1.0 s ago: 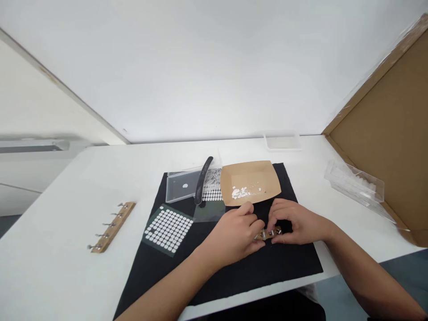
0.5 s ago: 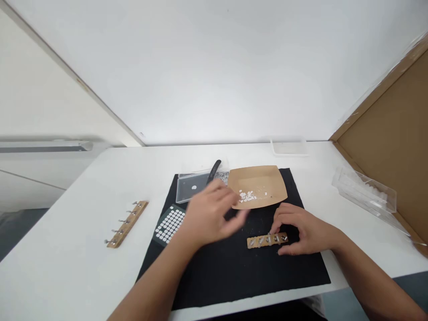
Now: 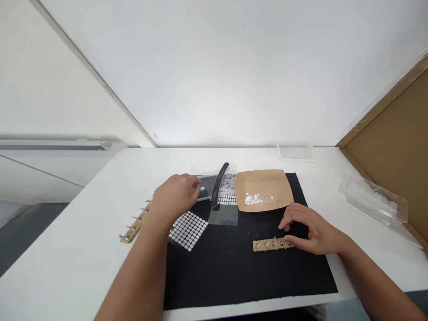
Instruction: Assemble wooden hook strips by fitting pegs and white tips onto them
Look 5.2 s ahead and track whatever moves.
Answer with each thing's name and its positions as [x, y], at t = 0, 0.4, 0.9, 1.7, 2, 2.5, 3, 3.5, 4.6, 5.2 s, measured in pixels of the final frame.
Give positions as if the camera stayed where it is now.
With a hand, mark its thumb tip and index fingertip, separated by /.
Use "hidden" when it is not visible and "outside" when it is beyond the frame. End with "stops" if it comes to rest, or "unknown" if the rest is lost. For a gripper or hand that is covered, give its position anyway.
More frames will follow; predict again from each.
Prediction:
small white tip: hidden hidden hidden hidden hidden [222, 179] [264, 202] [276, 221] [281, 223] [278, 218]
left hand: [199, 186]/[201, 186] [206, 182]/[207, 185] [223, 186]/[221, 186] [220, 182]/[219, 185] [223, 180]/[221, 184] [223, 178]/[221, 182] [260, 209]/[260, 213] [275, 224]/[277, 226] [279, 224]/[280, 229] [272, 221]/[279, 222]
right hand: [286, 239]/[282, 231] [285, 235]/[283, 230] [284, 233]/[282, 230] [285, 230]/[283, 229] [285, 230]/[283, 229] [286, 230]/[284, 230] [281, 219]/[279, 210] [276, 223]/[278, 222] [284, 223]/[283, 221] [279, 219]/[275, 213]

